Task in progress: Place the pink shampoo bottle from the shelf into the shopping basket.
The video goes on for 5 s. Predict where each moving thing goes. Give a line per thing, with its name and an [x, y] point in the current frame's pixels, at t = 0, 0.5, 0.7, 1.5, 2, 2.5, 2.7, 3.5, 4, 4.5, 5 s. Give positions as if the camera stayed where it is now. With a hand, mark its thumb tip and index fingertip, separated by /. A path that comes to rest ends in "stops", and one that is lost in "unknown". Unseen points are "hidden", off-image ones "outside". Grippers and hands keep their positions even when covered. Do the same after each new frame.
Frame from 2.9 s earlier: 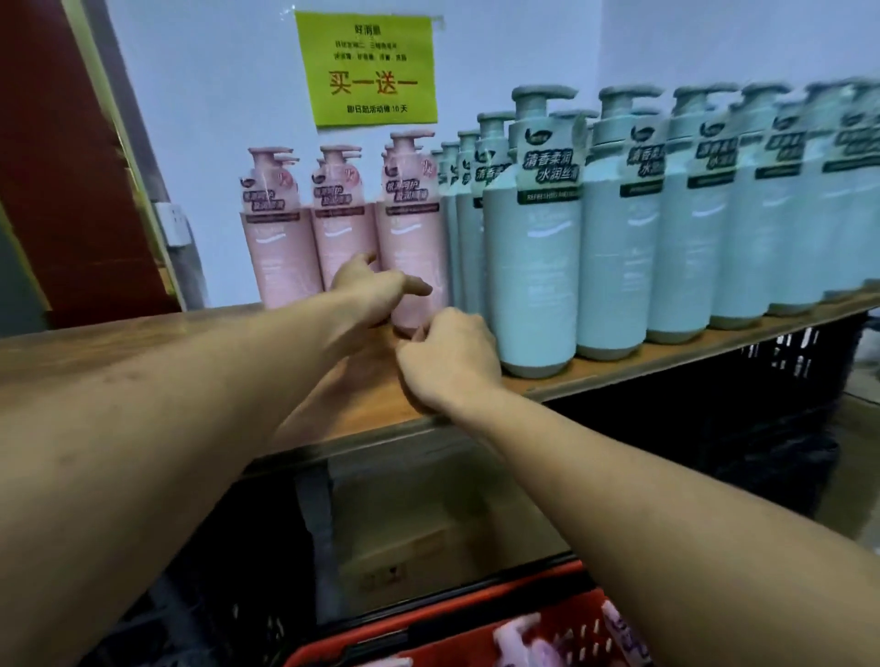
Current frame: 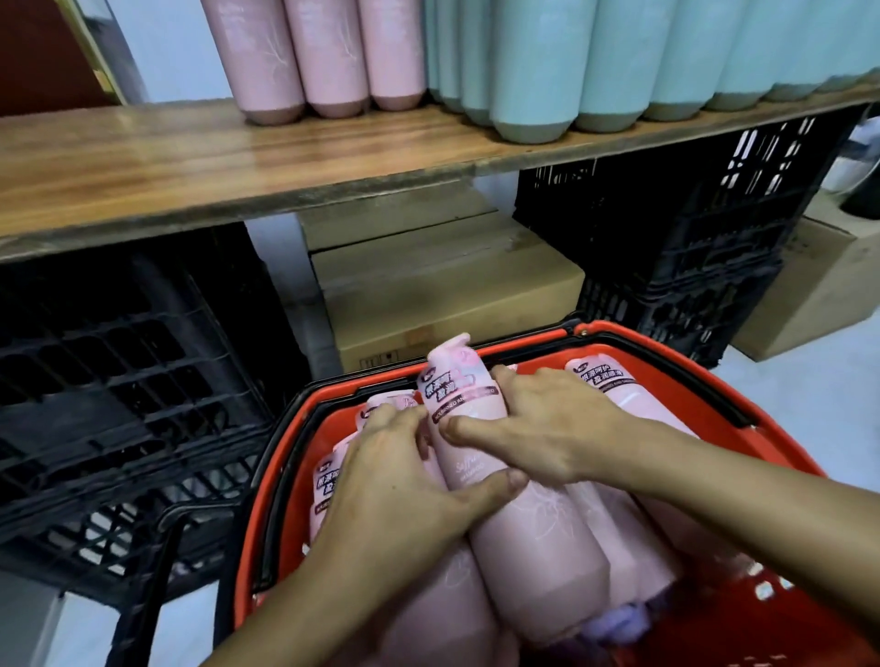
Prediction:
pink shampoo pump bottle: hidden [517, 500] [509, 497] [491, 507] [417, 539] [417, 538] [410, 545] hidden hidden hidden [440, 536]
pink shampoo pump bottle: [440, 591] [440, 591] [419, 543] [390, 537] [309, 563] [314, 571] [308, 570] hidden hidden hidden [313, 523]
pink shampoo pump bottle: [256, 58] [256, 58] [256, 58] [256, 58] [256, 58] [256, 58] [256, 58] [256, 58] outside outside [319, 147]

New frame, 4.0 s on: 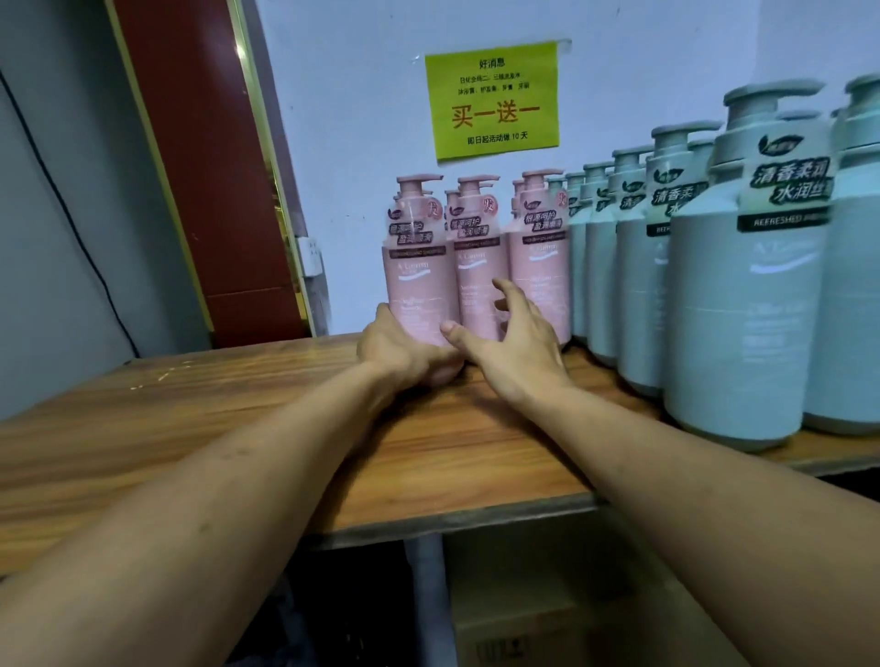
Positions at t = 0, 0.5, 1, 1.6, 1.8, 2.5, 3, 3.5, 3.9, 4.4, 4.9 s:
pink shampoo pump bottle: [421, 282] [463, 304] [485, 479] outside outside outside outside outside outside outside outside
left hand: [471, 338]/[419, 319] [500, 438]/[451, 365] outside/[502, 640] unknown
right hand: [443, 323]/[494, 275] [419, 339]/[508, 230] [410, 626]/[533, 417] outside outside outside outside outside outside outside outside

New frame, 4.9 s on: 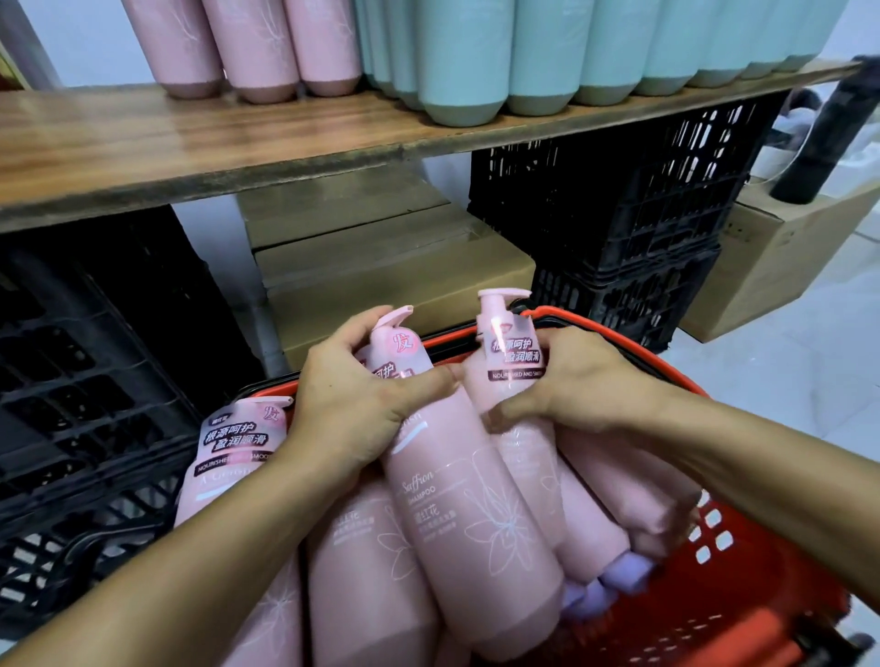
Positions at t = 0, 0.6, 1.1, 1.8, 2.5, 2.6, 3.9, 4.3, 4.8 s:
pink shampoo pump bottle: [461, 488] [466, 476] [479, 519] [466, 511] hidden hidden [450, 531] stops
pink shampoo pump bottle: [520, 419] [565, 338] [553, 427] [544, 461] hidden hidden [522, 473] stops
pink shampoo pump bottle: [252, 49] [252, 49] [252, 49] [252, 49] [252, 49] [252, 49] outside outside [425, 206]
left hand: [462, 373]/[415, 308] [479, 374]/[443, 317] [490, 424]/[439, 389] [464, 412]/[449, 374] [185, 39]/[181, 40] [219, 50]/[200, 33] [310, 77]/[243, 38] [343, 60]/[259, 24] [476, 242]/[448, 311]
right hand: [486, 426]/[492, 382] [529, 304]/[545, 278] [484, 392]/[502, 370] [472, 376]/[502, 374] [245, 40]/[240, 42] [274, 56]/[281, 43] outside outside [381, 129]/[395, 161]

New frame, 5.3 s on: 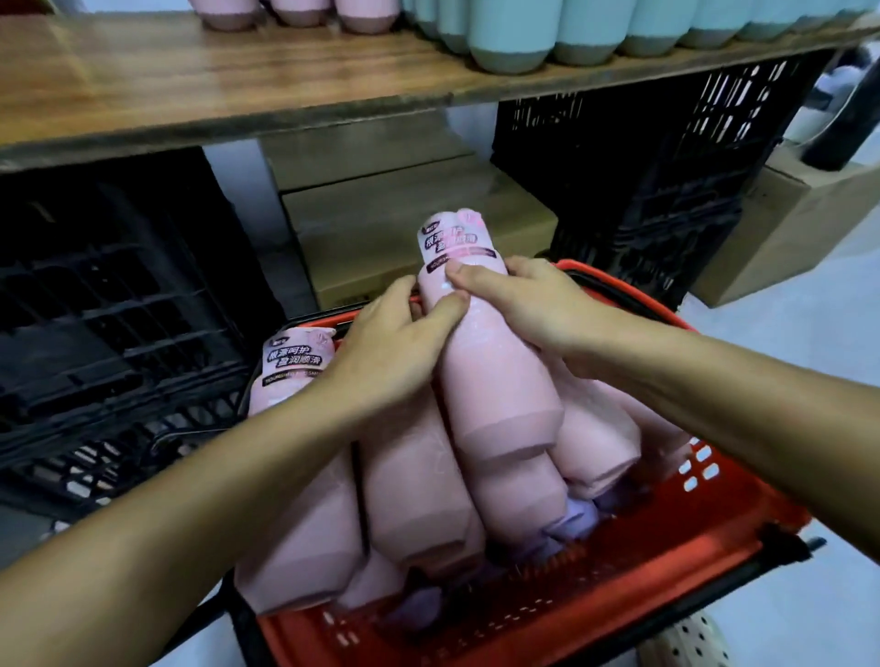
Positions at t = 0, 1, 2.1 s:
pink shampoo pump bottle: [484, 344] [484, 398] [414, 2]
left hand: [463, 292]/[454, 293] [458, 347]/[420, 298] outside
right hand: [446, 269]/[450, 292] [432, 305]/[453, 315] [340, 10]/[394, 34]

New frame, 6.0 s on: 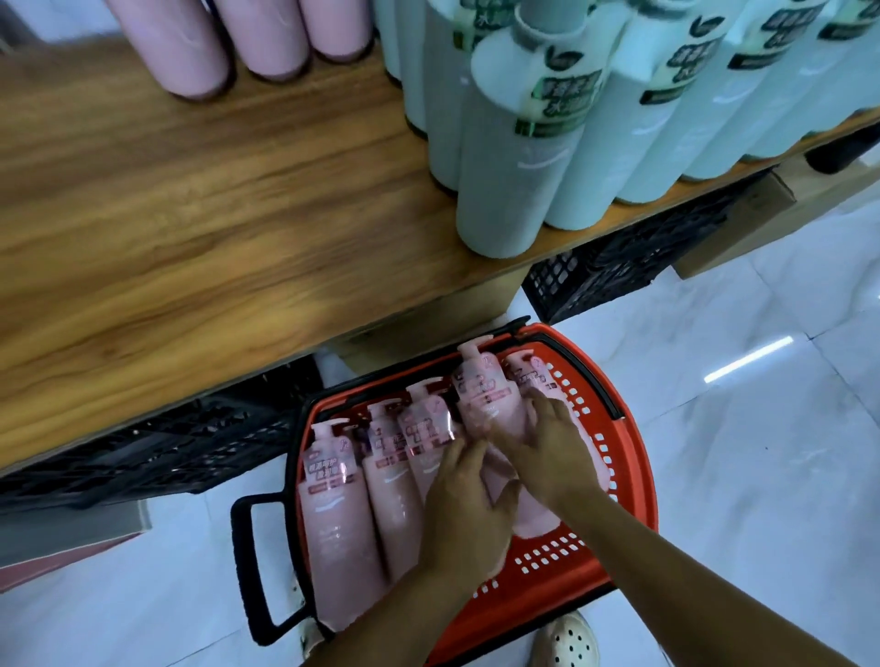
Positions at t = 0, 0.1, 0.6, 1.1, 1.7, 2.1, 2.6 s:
pink shampoo pump bottle: [435, 451] [435, 451] [438, 481] [455, 479] [481, 462] [476, 460] [434, 442]
pink shampoo pump bottle: [498, 426] [501, 434] [503, 441] [554, 423] [558, 425] [557, 425] [522, 442]
left hand: [525, 481]/[505, 442] [499, 462]/[494, 428] [458, 480]/[402, 439] [497, 480]/[403, 450] [514, 452]/[432, 425] [517, 455]/[428, 420] [364, 268]/[364, 271]
right hand: [481, 421]/[519, 386] [487, 422]/[521, 380] [482, 458]/[528, 386] [528, 430]/[558, 374] [529, 435]/[564, 374] [528, 436]/[565, 378] [386, 285]/[375, 254]

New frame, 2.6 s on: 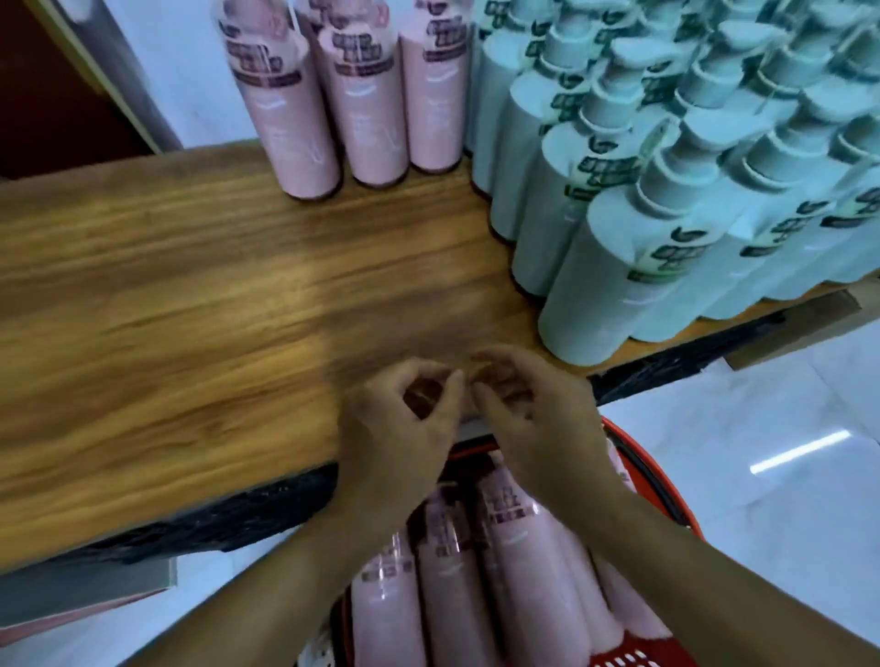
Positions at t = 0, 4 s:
pink shampoo pump bottle: [282, 107] [471, 606]
left hand: [463, 375]/[463, 378] [463, 628]/[451, 578]
right hand: [477, 387]/[468, 358] [468, 568]/[470, 527]

